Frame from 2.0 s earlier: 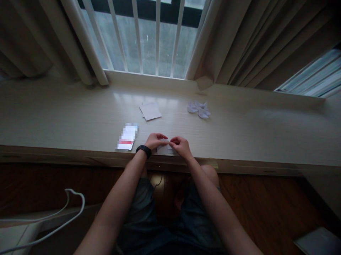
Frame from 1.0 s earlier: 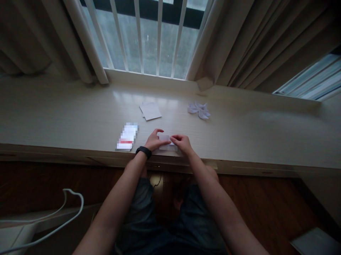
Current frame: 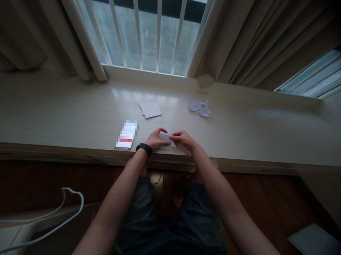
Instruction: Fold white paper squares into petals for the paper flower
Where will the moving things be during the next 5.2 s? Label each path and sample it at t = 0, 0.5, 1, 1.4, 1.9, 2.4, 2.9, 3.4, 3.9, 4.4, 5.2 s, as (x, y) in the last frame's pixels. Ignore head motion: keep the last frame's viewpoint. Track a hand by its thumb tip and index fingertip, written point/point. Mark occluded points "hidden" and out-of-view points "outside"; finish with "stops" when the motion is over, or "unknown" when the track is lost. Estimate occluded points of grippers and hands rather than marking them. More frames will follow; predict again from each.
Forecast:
white paper square folded into a petal: (167, 140) (167, 140) (167, 140) (167, 142) (166, 142) (168, 146) (168, 147) (169, 144) (168, 144) (169, 145) (174, 143)
left hand: (170, 144)/(167, 134) (170, 145)/(167, 134) (170, 146)/(167, 135) (170, 145)/(167, 135) (169, 145)/(167, 135) (170, 140)/(168, 141) (170, 140)/(168, 140) (168, 142)/(171, 137) (165, 142)/(170, 136) (165, 142)/(169, 136) (169, 148)/(171, 140)
right hand: (169, 138)/(169, 140) (169, 138)/(170, 139) (168, 137)/(170, 139) (169, 139)/(170, 142) (170, 141)/(171, 144) (169, 143)/(171, 147) (170, 145)/(174, 148) (172, 141)/(173, 143) (171, 141)/(169, 138) (173, 146)/(172, 142) (183, 139)/(182, 137)

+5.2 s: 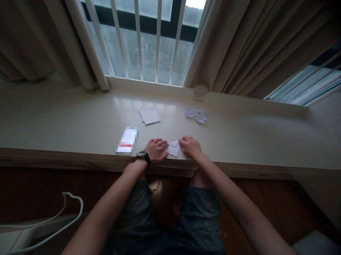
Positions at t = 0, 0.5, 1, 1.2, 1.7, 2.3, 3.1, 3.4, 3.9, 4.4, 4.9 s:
left hand: (168, 153)/(170, 145) (168, 153)/(170, 144) (166, 152)/(169, 144) (164, 149)/(166, 145) (164, 148)/(164, 146) (164, 148)/(167, 145) (166, 154)/(170, 150) (166, 156)/(171, 153) (166, 156)/(171, 152) (166, 155)/(170, 151) (167, 156)/(168, 155)
right hand: (181, 144)/(180, 142) (175, 142)/(174, 141) (174, 142)/(173, 143) (171, 143)/(170, 143) (166, 143)/(165, 143) (178, 141)/(178, 142) (173, 160)/(168, 154) (175, 160)/(172, 154) (177, 160)/(173, 157) (177, 151)/(175, 151) (173, 147)/(173, 147)

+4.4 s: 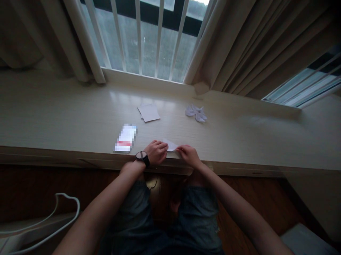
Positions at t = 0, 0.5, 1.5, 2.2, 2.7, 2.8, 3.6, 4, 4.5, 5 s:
left hand: (166, 154)/(170, 150) (167, 155)/(168, 154) (167, 160)/(172, 154) (168, 161)/(173, 155) (166, 161)/(172, 154) (166, 161)/(172, 154) (168, 156)/(172, 149) stops
right hand: (177, 150)/(175, 150) (173, 146)/(172, 146) (173, 146)/(174, 147) (173, 146)/(174, 147) (173, 146)/(173, 146) (173, 145)/(173, 145) (172, 145)/(172, 144) (172, 145)/(172, 144) (174, 147)/(174, 147) (175, 152)/(174, 149)

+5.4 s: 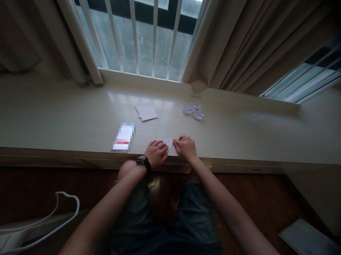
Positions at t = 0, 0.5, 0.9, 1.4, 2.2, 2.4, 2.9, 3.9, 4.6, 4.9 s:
left hand: (167, 153)/(170, 148) (165, 153)/(169, 148) (165, 153)/(170, 147) (164, 151)/(170, 147) (164, 151)/(170, 148) (164, 150)/(170, 147) (164, 150)/(169, 147) (164, 150)/(169, 147) (161, 148)/(165, 141) (141, 135)/(136, 127)
right hand: (174, 143)/(174, 141) (171, 149)/(171, 150) (174, 145)/(174, 146) (173, 145)/(173, 146) (175, 139)/(174, 139) (173, 142)/(173, 143) (169, 150)/(169, 150) (171, 143)/(171, 143) (170, 147)/(170, 147) (170, 148)/(170, 147)

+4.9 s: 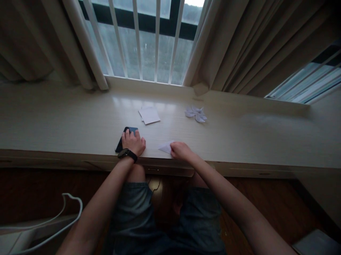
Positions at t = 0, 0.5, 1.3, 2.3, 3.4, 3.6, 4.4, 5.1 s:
left hand: (144, 138)/(139, 130) (168, 156)/(172, 151) (166, 154)/(171, 150) (168, 152)/(167, 147) (168, 151)/(167, 146) (168, 152)/(168, 145) (168, 151)/(168, 150) (166, 153)/(169, 153)

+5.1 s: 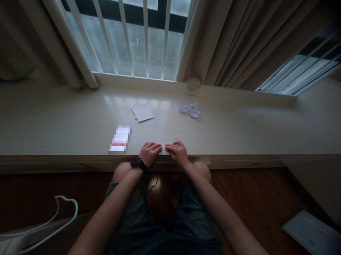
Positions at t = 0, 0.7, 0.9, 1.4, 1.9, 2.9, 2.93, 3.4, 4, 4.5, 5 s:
left hand: (160, 150)/(163, 149) (163, 152)/(164, 147) (161, 150)/(164, 146) (162, 142)/(164, 138) (161, 140)/(163, 137) (160, 149)/(165, 145) (160, 149)/(165, 145) (161, 149)/(164, 145) (157, 149)/(165, 146) stops
right hand: (168, 149)/(164, 148) (169, 151)/(165, 149) (168, 156)/(165, 152) (165, 159)/(162, 150) (168, 150)/(164, 145) (168, 150)/(164, 144) (168, 150)/(164, 144) (168, 143)/(168, 142) (170, 139)/(171, 140) (166, 143)/(166, 144) (164, 149)/(164, 150)

